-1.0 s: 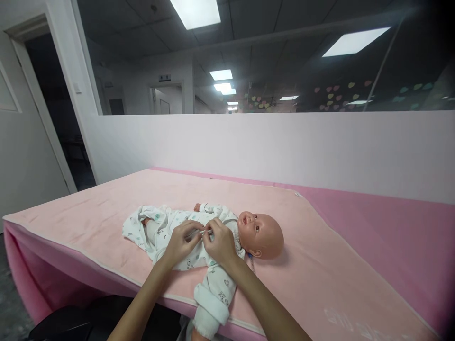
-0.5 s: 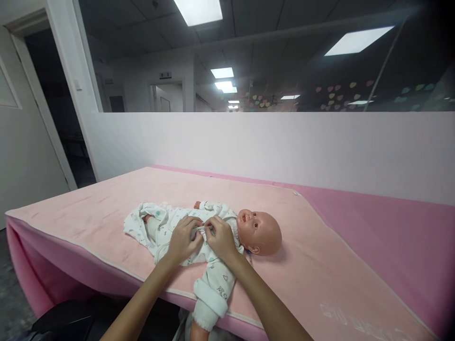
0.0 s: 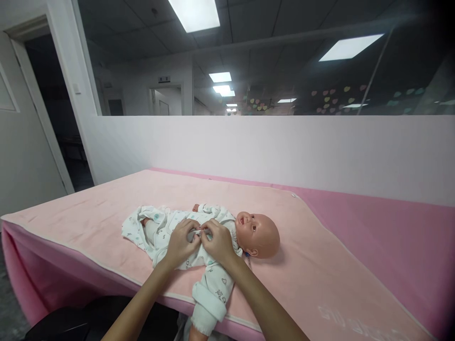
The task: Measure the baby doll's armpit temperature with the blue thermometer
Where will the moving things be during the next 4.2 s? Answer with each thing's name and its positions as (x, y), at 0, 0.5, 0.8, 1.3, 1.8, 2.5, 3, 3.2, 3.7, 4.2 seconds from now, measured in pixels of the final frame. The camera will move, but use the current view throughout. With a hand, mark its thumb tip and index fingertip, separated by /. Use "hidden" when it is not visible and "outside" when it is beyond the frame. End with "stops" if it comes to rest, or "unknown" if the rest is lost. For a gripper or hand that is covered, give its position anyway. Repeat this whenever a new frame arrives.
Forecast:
left hand: (195, 233)/(200, 231) (196, 231)/(197, 232) (196, 227)/(198, 222) (183, 234)/(186, 229) (180, 240)/(185, 231) (180, 237)/(183, 233) (179, 237)/(179, 231) (179, 236)/(178, 231) stops
right hand: (204, 231)/(201, 231) (203, 230)/(201, 230) (200, 233)/(198, 224) (193, 234)/(189, 229) (185, 235)/(184, 235) stops

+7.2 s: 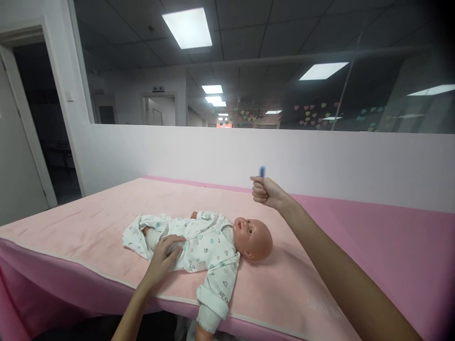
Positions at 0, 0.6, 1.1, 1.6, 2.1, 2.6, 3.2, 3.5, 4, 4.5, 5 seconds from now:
blue-tipped thermometer: (262, 175) (243, 197) (255, 259) (245, 264) (245, 261) (244, 257) stops
left hand: (181, 245)/(186, 239) (180, 245)/(185, 240) (181, 245)/(185, 240) (180, 244)/(185, 239) (208, 223)/(213, 220) (214, 230)/(218, 230) stops
right hand: (248, 181)/(262, 187) (248, 192)/(253, 199) (259, 243)/(262, 253) (250, 274)/(250, 287) (219, 229)/(214, 223) (221, 236)/(214, 225) (219, 233)/(212, 225) (219, 234)/(212, 224) (220, 234)/(212, 227) (220, 234)/(213, 223) (220, 231)/(213, 222)

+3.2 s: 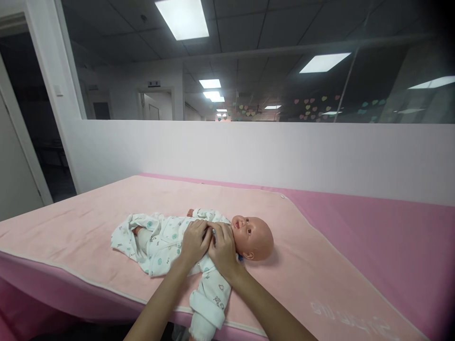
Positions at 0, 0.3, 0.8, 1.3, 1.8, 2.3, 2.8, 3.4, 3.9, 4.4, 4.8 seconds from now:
left hand: (210, 227)/(211, 231) (210, 227)/(211, 230) (210, 227)/(211, 231) (212, 226)/(212, 231) (209, 226)/(213, 230) (206, 232)/(211, 234) (191, 229)/(198, 227) (194, 237)/(194, 240) stops
right hand: (215, 233)/(207, 224) (215, 233)/(207, 223) (216, 234)/(207, 226) (216, 234)/(207, 222) (215, 231)/(208, 221) (219, 235)/(209, 222) (208, 238)/(199, 233) (202, 240)/(196, 241) stops

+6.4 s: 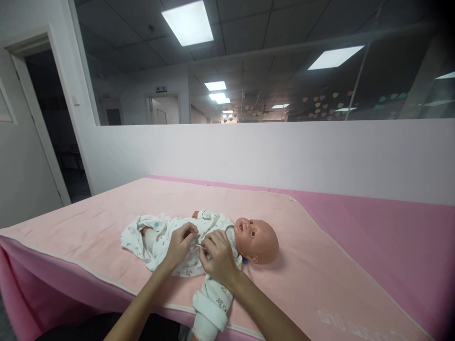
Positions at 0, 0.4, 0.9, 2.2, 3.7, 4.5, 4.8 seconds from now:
left hand: (193, 234)/(197, 235) (182, 247)/(188, 245) (179, 244)/(181, 245) (182, 249)/(183, 248) (185, 243)/(181, 242) (182, 247)/(184, 246) (181, 249)/(185, 248)

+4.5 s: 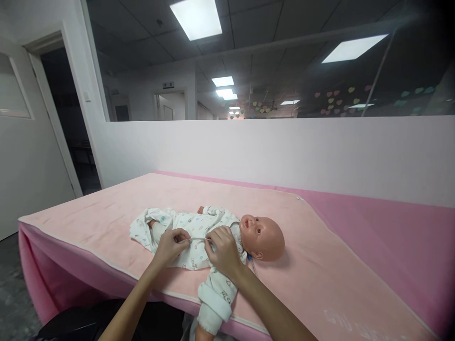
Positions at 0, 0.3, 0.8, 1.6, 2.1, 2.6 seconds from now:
blue-tipped thermometer: (252, 264) (252, 264) (252, 264) (255, 272) (258, 276) (225, 229)
left hand: (187, 241)/(189, 240) (186, 243)/(190, 242) (190, 241)/(190, 238) (183, 234)/(184, 227) (214, 219)/(215, 221) (207, 214)/(212, 217)
right hand: (208, 238)/(207, 242) (208, 238)/(207, 242) (207, 238)/(207, 242) (227, 256)/(224, 251) (278, 294)/(274, 291) (236, 234)/(233, 240)

